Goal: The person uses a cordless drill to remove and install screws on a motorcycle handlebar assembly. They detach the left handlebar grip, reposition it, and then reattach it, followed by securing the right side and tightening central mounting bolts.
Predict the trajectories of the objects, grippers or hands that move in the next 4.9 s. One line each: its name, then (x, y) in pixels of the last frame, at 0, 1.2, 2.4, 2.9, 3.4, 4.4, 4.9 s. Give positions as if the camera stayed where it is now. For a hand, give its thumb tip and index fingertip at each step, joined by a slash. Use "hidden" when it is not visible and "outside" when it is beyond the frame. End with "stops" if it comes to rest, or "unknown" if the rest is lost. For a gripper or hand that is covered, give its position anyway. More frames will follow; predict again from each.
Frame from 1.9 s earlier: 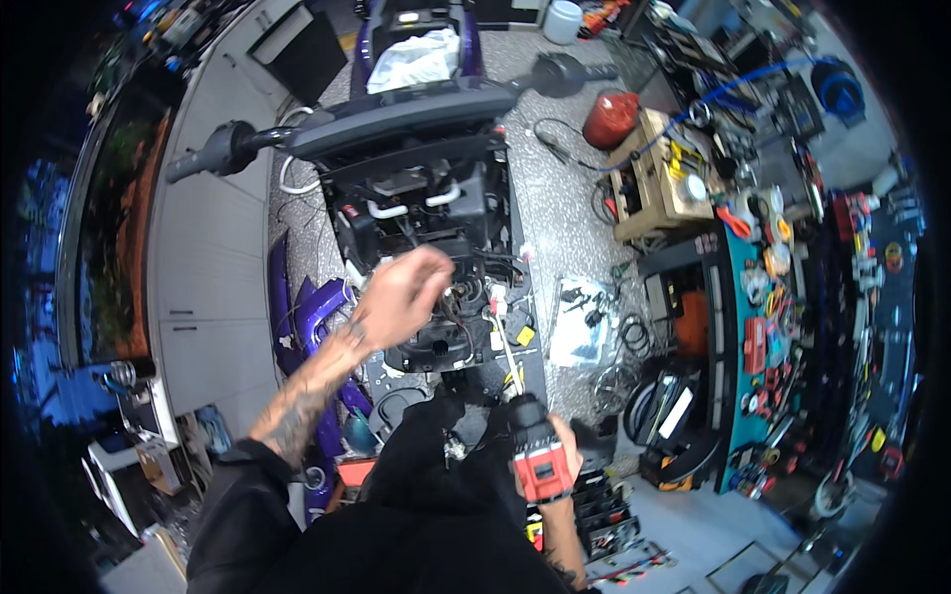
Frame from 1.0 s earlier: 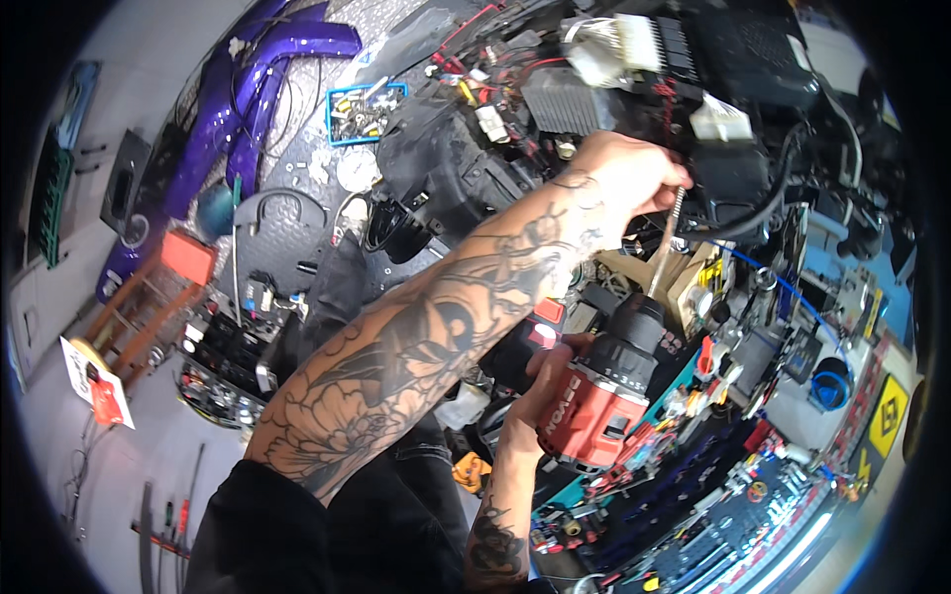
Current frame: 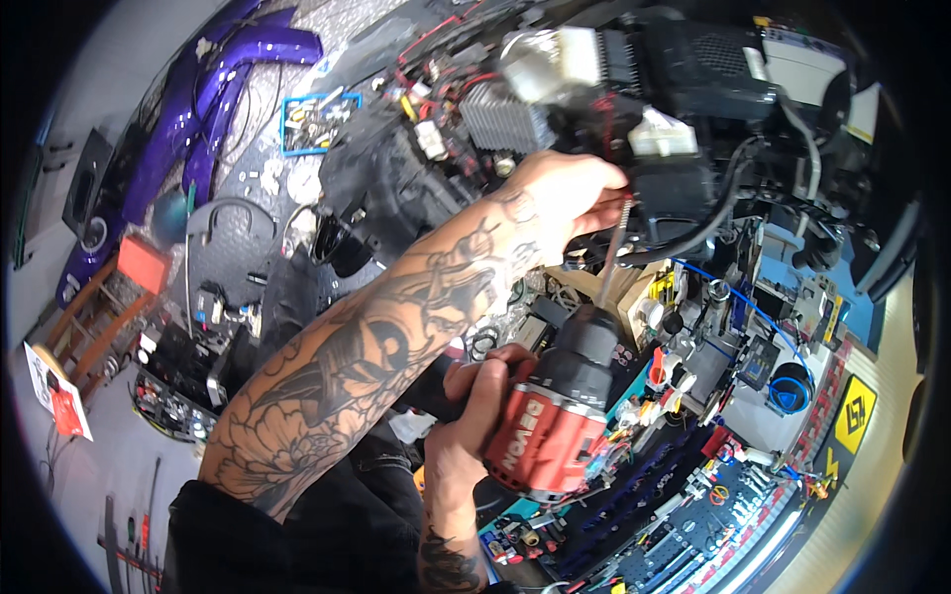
red and black cordless drill: (553, 416) (493, 407) (479, 510) (461, 536) (465, 528) (501, 375) (456, 365)
small black plastic box module: (670, 193) (670, 193) (670, 193) (589, 261) (439, 171) hidden hidden
left hand: (621, 182)/(624, 188) (570, 174)/(582, 191) (534, 178)/(545, 180) (566, 194)/(477, 210) (401, 193)/(395, 118) (581, 153)/(574, 164) (581, 158)/(574, 162)
right hand: (494, 357)/(496, 353) (517, 419)/(555, 364) (472, 512)/(535, 472) (437, 536)/(491, 506) (442, 528)/(495, 500) (467, 358)/(555, 334) (432, 338)/(521, 325)

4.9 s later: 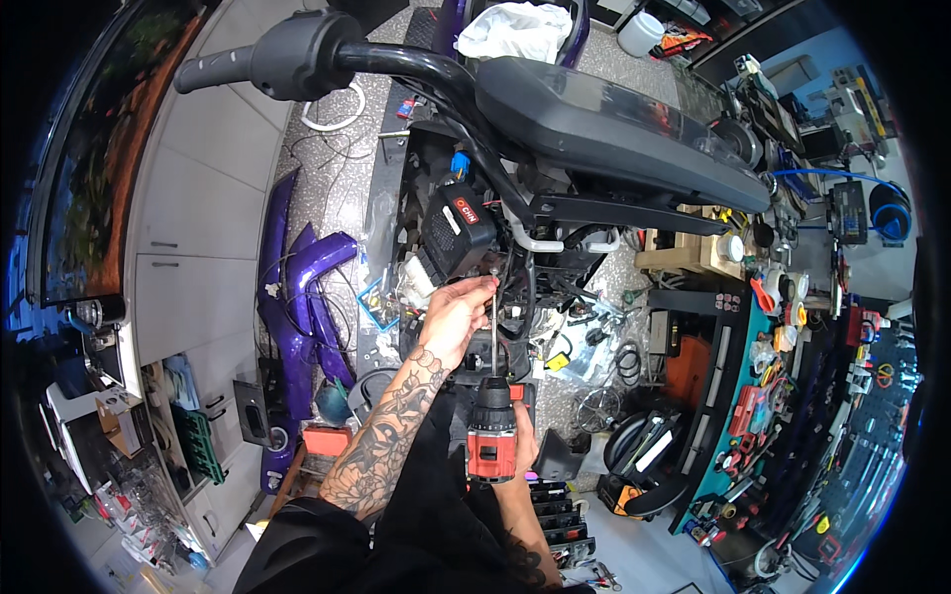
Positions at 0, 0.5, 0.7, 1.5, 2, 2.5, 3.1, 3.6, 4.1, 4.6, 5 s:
red and black cordless drill: (492, 435) (483, 436) (484, 434) (486, 432) (493, 423) (484, 420) (479, 435) (471, 431) (457, 431) (490, 442) (494, 423)
left hand: (491, 283)/(497, 280) (492, 284)/(502, 285) (489, 283)/(499, 284) (512, 386)/(509, 385) (499, 325)/(499, 336) (485, 277)/(492, 281) (487, 271)/(495, 282) (489, 268)/(490, 282) (480, 265)/(489, 279) (476, 282)/(482, 291) (474, 292)/(488, 293)
right hand: (477, 426)/(518, 398) (462, 422)/(507, 398) (460, 423)/(503, 398) (498, 432)/(501, 392) (518, 426)/(509, 390) (470, 422)/(513, 386) (453, 428)/(500, 399) (447, 430)/(498, 401) (431, 420)/(486, 398) (463, 432)/(516, 409) (466, 419)/(511, 394)

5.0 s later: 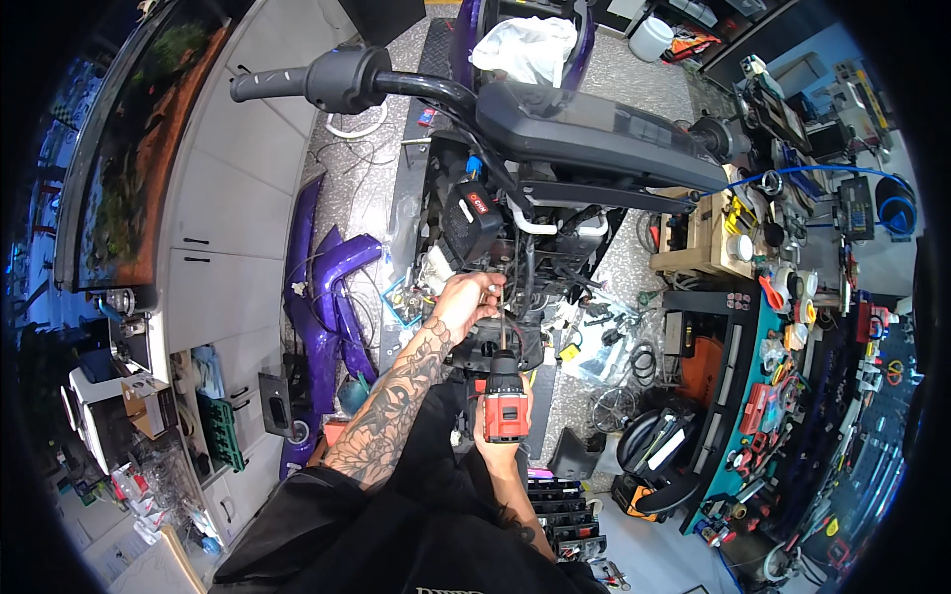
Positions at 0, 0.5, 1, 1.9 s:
red and black cordless drill: (505, 401) (504, 403) (484, 407) (482, 399)
right hand: (480, 398)/(521, 373) (481, 398)/(522, 372) (469, 401)/(508, 376) (490, 398)/(503, 367)

